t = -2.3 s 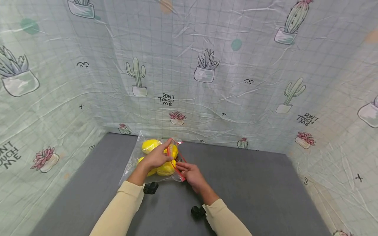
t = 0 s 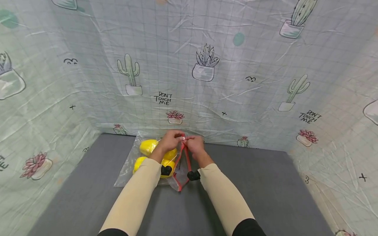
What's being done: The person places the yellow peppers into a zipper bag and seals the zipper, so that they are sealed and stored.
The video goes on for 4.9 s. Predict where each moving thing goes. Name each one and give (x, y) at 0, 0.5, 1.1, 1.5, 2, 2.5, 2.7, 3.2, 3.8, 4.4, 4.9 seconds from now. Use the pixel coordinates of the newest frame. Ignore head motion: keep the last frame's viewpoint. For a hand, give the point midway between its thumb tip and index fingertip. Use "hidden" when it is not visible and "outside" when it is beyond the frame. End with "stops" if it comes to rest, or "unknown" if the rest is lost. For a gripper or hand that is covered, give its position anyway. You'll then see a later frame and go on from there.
left hand: (182, 136) (180, 137) (181, 134) (180, 133) (180, 132) (178, 131) stops
right hand: (182, 141) (180, 140) (182, 138) (181, 138) (182, 141) (181, 143) (181, 145) (181, 147) (181, 150) (181, 151) (181, 154)

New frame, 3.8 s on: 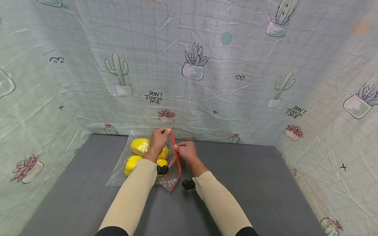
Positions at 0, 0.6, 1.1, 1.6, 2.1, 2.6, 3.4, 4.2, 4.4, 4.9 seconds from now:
right hand: (173, 148) (173, 149) (174, 151) (174, 153) (174, 156) (175, 159) (176, 164) (178, 168) (178, 170) (178, 175)

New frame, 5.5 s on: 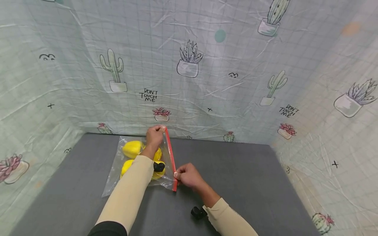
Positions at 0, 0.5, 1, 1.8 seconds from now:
right hand: (173, 178) (172, 181) (171, 183) (170, 190)

